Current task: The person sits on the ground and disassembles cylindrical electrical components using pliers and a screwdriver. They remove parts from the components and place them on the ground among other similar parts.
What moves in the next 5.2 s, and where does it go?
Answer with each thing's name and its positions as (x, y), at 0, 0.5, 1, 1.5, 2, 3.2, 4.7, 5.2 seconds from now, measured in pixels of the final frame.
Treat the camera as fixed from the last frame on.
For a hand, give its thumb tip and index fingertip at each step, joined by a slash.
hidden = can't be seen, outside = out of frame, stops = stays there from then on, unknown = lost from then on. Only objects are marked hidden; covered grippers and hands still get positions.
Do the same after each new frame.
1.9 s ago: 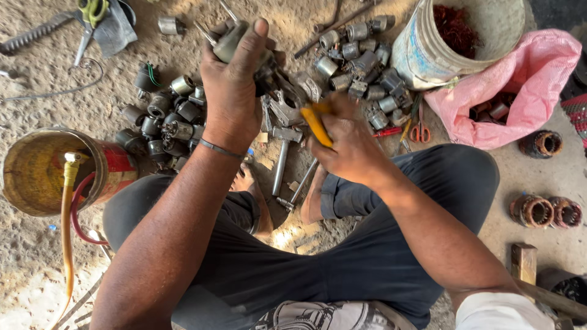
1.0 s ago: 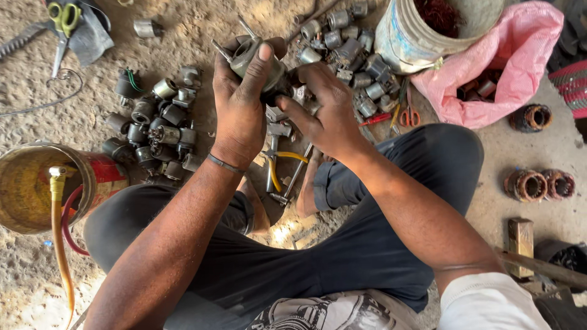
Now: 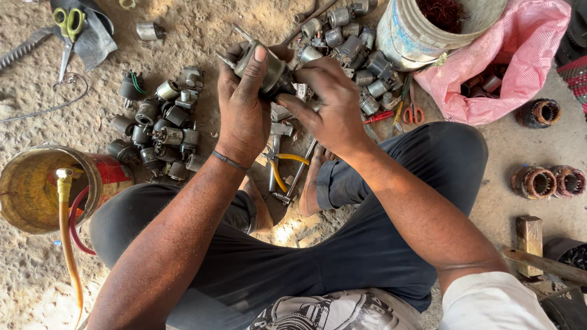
cylindrical metal starter solenoid: (265, 71) (265, 72) (265, 72) (266, 70) (268, 70) (270, 63) hidden (304, 97)
left hand: (257, 55)/(255, 44) (255, 54)/(252, 42) (256, 54)/(255, 43) (255, 52)/(253, 40) (254, 48)/(258, 46) (279, 56)/(265, 37) (133, 277)/(134, 280) (102, 228)/(97, 225)
right hand: (277, 102)/(295, 79) (279, 103)/(296, 79) (283, 101)/(301, 77) (286, 98)/(307, 74) (303, 66)/(291, 61) (328, 66)/(292, 64) (340, 77)/(321, 79) (326, 76)/(290, 96)

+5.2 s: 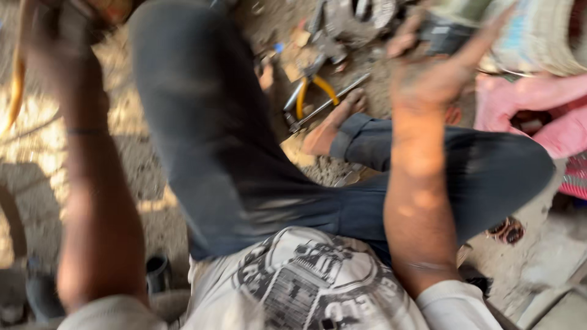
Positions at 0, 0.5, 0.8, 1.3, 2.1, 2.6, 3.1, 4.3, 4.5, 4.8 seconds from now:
cylindrical metal starter solenoid: (454, 20) (458, 10) outside outside outside outside outside outside outside outside
yellow-handled pliers: (312, 84) (312, 84) (312, 84) (305, 84) (387, 43) (387, 9) (447, 1) (453, 15) (463, 22) outside
left hand: (93, 21)/(87, 11) (429, 6)/outside (481, 2)/outside outside outside outside outside (428, 11)/outside (434, 26)/outside outside
right hand: (507, 11)/(438, 8) (511, 17)/(453, 5) (341, 44)/(347, 51) (306, 85)/(315, 86) (380, 36)/(364, 32) (377, 23)/(357, 15) (416, 14)/(423, 20) (417, 41)/(440, 32) (430, 32)/(452, 28) (444, 9)/(454, 0)

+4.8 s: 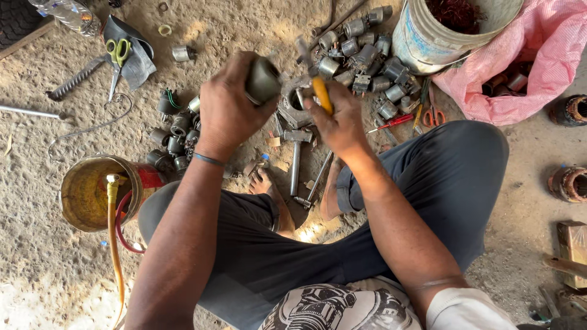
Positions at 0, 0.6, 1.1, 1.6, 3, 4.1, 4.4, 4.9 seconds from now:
cylindrical metal starter solenoid: (261, 81) (272, 91) (269, 89) (273, 96) (272, 90) (274, 94) (281, 140) (280, 129)
yellow-handled pliers: (317, 84) (305, 92) (319, 95) (317, 104) (318, 98) (320, 97) (333, 130) (329, 118)
left hand: (278, 90)/(261, 59) (285, 104)/(271, 65) (287, 116)/(277, 82) (293, 105)/(270, 84) (296, 101)/(273, 76) (301, 112)/(284, 94) (286, 132)/(304, 126) (302, 124)/(296, 110)
right hand: (304, 101)/(308, 93) (298, 110)/(307, 101) (311, 116)/(322, 107) (310, 124)/(316, 115) (314, 112)/(323, 104) (315, 116)/(322, 112) (317, 136)/(325, 131) (318, 127)/(328, 122)

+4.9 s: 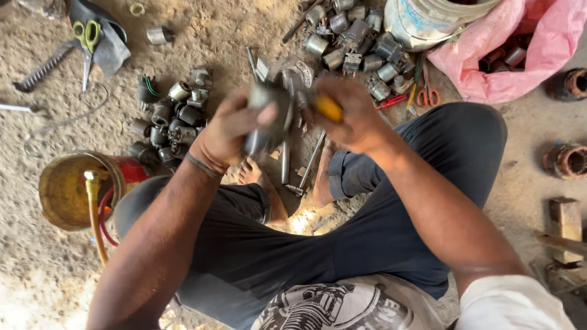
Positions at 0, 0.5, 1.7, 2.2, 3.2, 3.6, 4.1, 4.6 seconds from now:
cylindrical metal starter solenoid: (266, 119) (256, 84) (267, 86) (256, 69) (262, 74) (242, 76) (236, 61) (255, 67)
yellow-handled pliers: (318, 104) (321, 91) (313, 84) (311, 79) (322, 71) (474, 41) (328, 64) (319, 77)
left hand: (290, 112)/(282, 97) (267, 86)/(260, 75) (282, 97)/(265, 72) (284, 87)/(255, 54) (274, 92)/(244, 56) (263, 93)/(237, 62) (262, 80)/(231, 44) (279, 83)/(246, 41)
right hand: (307, 114)/(317, 108) (308, 112)/(323, 103) (304, 108)/(311, 93) (307, 105)/(316, 97) (312, 93)/(320, 78) (521, 10)/(476, 6) (320, 79)/(318, 78) (309, 95)/(313, 83)

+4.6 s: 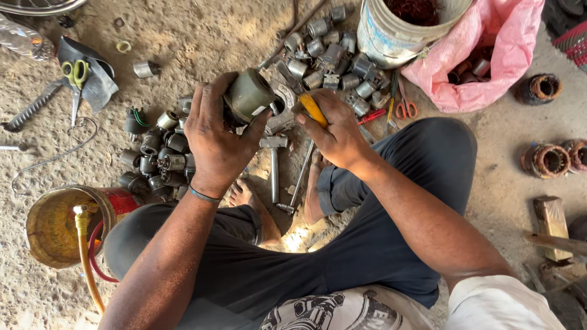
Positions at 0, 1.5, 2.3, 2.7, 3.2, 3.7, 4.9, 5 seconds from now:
cylindrical metal starter solenoid: (246, 97) (249, 104) (236, 94) (268, 69) (240, 92) (213, 108) (227, 124) (230, 123)
yellow-handled pliers: (306, 101) (303, 103) (302, 107) (318, 83) (284, 92) (265, 110) (268, 113) (270, 112)
left hand: (269, 110)/(236, 75) (216, 88)/(247, 98) (249, 104)/(220, 77) (262, 92)/(248, 69) (240, 116)/(231, 86) (192, 95)/(197, 89) (218, 118)/(233, 114) (226, 125)/(236, 118)
right hand: (298, 118)/(301, 107) (296, 118)/(304, 111) (297, 127)/(299, 109) (310, 117)/(309, 100) (283, 117)/(283, 98) (267, 133)/(270, 115) (272, 137)/(270, 118) (272, 136)/(272, 118)

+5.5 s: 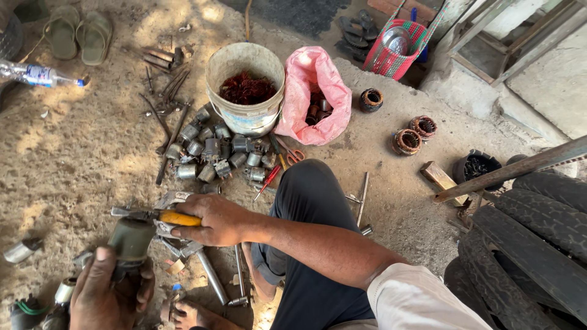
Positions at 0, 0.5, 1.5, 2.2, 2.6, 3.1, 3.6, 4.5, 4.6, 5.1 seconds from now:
cylindrical metal starter solenoid: (129, 248) (114, 248) (171, 234) (109, 244) (76, 265) (65, 271) (60, 270) (74, 264) (69, 268) (63, 268)
yellow-handled pliers: (165, 216) (163, 216) (187, 191) (206, 151) (177, 223) (173, 242) (171, 245) (175, 241) (184, 250) (216, 178)
left hand: (102, 248)/(127, 241) (87, 253)/(115, 236) (150, 234)/(166, 230) (81, 245)/(111, 228) (23, 276)/(93, 242) (6, 293)/(72, 242) outside/(50, 248) (10, 288)/(68, 245) (8, 289)/(59, 252) (16, 280)/(62, 256)
right hand: (174, 236)/(171, 217) (174, 237)/(171, 216) (187, 204)/(189, 196) (212, 175)/(197, 167) (196, 241)/(178, 231) (188, 261)/(179, 244) (187, 261)/(189, 244) (187, 256)/(193, 239) (185, 253)/(197, 243) (223, 185)/(229, 179)

